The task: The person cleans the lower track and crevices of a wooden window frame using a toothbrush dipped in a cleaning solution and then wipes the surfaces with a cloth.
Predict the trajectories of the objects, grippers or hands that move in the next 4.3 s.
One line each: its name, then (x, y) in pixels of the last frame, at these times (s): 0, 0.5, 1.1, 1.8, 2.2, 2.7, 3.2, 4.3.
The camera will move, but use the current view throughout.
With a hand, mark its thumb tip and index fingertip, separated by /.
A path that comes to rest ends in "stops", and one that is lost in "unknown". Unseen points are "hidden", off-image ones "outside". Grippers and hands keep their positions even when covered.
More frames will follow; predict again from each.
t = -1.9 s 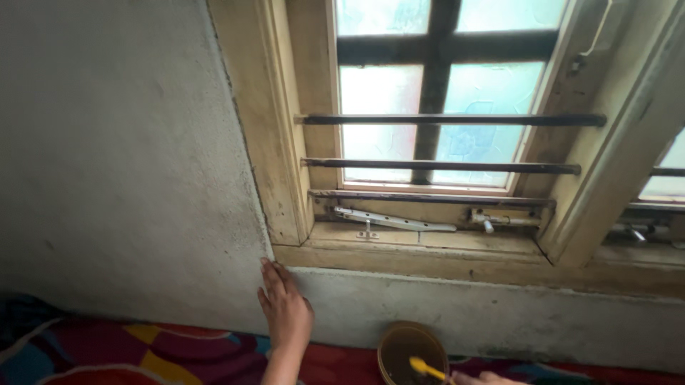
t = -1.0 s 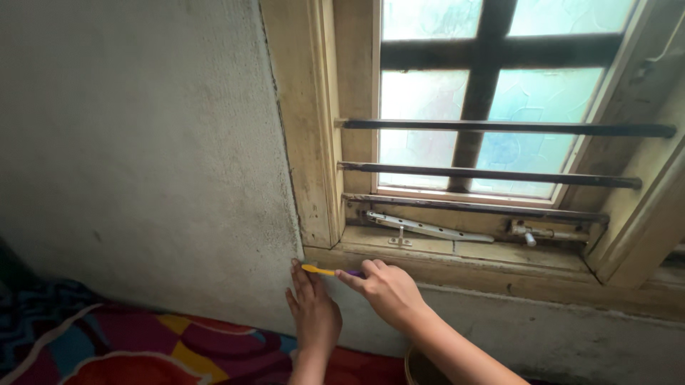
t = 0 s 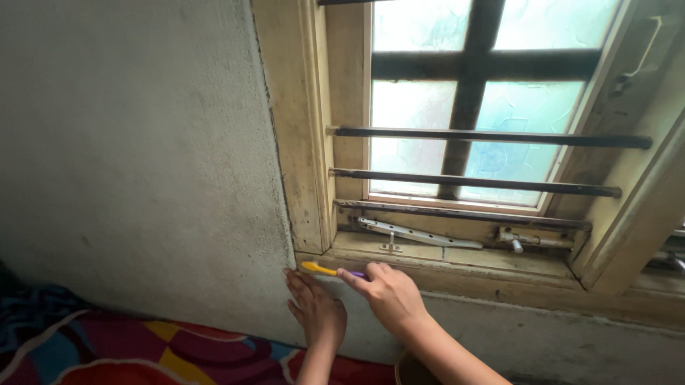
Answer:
yellow and purple toothbrush: (345, 274) (345, 270) (336, 264) (346, 212) (340, 239) (327, 227) (343, 279) (315, 280)
left hand: (329, 299)/(297, 270) (328, 299)/(297, 271) (329, 297)/(295, 272) (327, 299)/(295, 272) (326, 300)/(294, 271) (328, 297)/(296, 270) (328, 303)/(297, 270) (318, 284)/(323, 287)
right hand: (367, 288)/(340, 273) (366, 285)/(342, 272) (363, 272)/(333, 259) (366, 218)/(343, 212) (357, 236)/(333, 235) (347, 227)/(319, 223) (371, 283)/(340, 274) (403, 358)/(401, 335)

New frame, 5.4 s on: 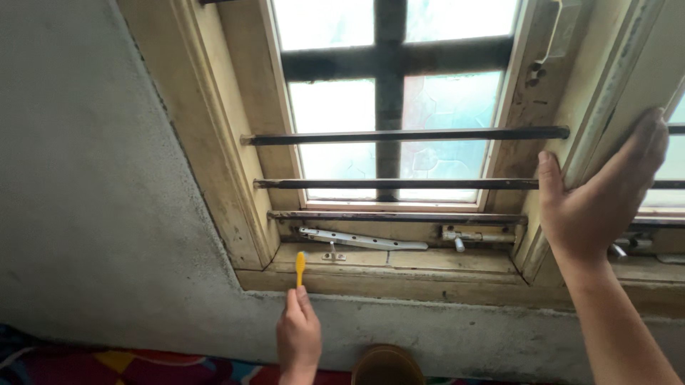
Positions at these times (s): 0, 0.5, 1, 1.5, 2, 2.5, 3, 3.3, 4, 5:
yellow and purple toothbrush: (300, 289) (270, 279) (273, 282) (274, 271) (265, 264) (269, 260) (268, 266) (312, 271) (290, 286) (336, 299)
left hand: (299, 291)/(305, 301) (276, 276)/(274, 290) (275, 275)/(273, 290) (278, 268)/(275, 279) (276, 258)/(270, 271) (278, 257)/(273, 265) (279, 260)/(277, 268) (312, 268)/(307, 284) (293, 286)/(293, 297) (336, 304)/(338, 304)
right hand: (550, 167)/(647, 134) (550, 167)/(647, 130) (545, 168)/(641, 131) (545, 173)/(636, 133) (547, 172)/(632, 137) (548, 173)/(626, 140) (549, 172)/(634, 137) stops

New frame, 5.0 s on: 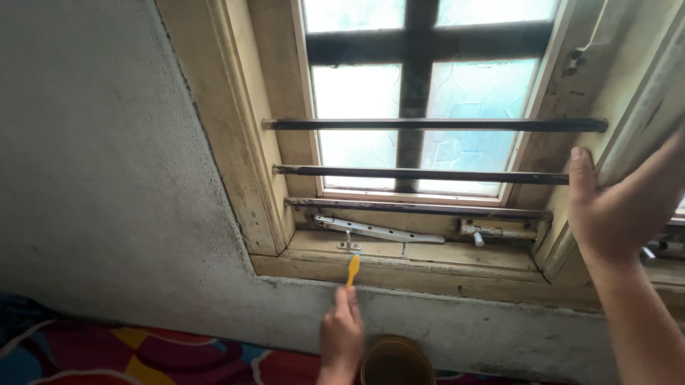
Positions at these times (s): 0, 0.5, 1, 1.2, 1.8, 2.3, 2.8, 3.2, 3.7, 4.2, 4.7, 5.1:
yellow and purple toothbrush: (349, 288) (326, 302) (284, 305) (359, 301) (329, 292) (352, 282) (394, 273) (394, 272) (368, 264) (397, 264) (350, 260) (427, 269)
left hand: (349, 292)/(350, 292) (329, 308)/(328, 302) (293, 309)/(294, 307) (355, 309)/(356, 306) (344, 291)/(332, 293) (384, 282)/(364, 282) (429, 278)/(410, 274) (427, 281)/(403, 278) (402, 272)/(376, 274) (432, 275)/(405, 275) (382, 266)/(362, 266) (463, 265)/(439, 270)
right hand: (587, 170)/(682, 139) (585, 168)/(672, 137) (590, 171)/(663, 139) (592, 170)/(669, 139) (588, 170)/(677, 138) (590, 171)/outside (585, 163)/outside (586, 165)/outside stops

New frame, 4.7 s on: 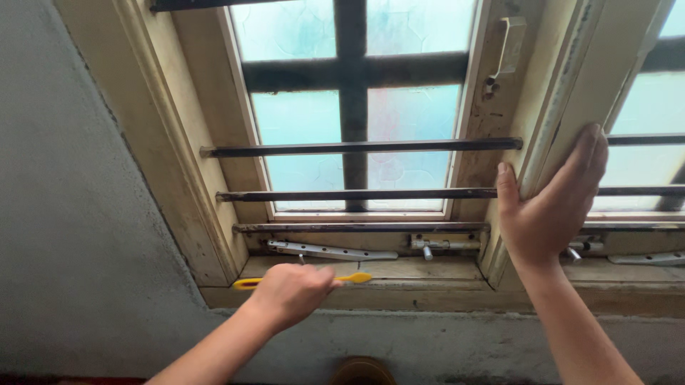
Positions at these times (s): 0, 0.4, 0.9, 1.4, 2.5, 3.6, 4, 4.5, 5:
yellow and purple toothbrush: (304, 281) (381, 282) (418, 257) (495, 296) (460, 324) (513, 354) (468, 368) (422, 382) outside
left hand: (337, 283)/(317, 285) (414, 275)/(393, 282) (422, 253)/(432, 254) (371, 194)/(355, 192) (362, 177)/(352, 198) stops
right hand: (506, 167)/(591, 139) (506, 170)/(592, 140) (428, 294)/(431, 256) (502, 341)/(485, 301) (463, 357)/(465, 332) outside/(522, 354) outside outside outside

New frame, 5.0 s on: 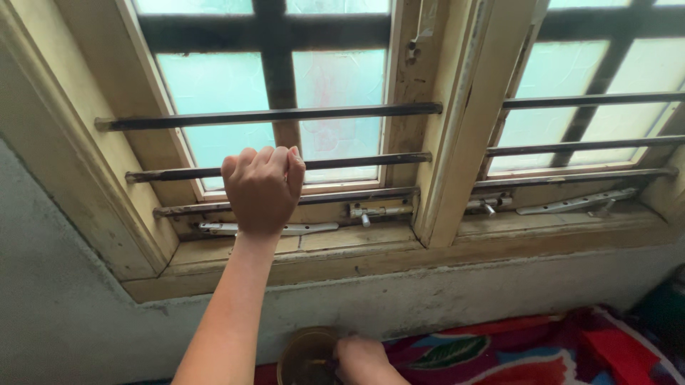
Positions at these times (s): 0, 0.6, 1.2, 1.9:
yellow and purple toothbrush: (334, 360) (341, 360) (345, 328) (372, 313)
right hand: (344, 367)/(342, 360) (352, 365)/(354, 358) (370, 334)/(358, 325) (395, 326)/(375, 312)

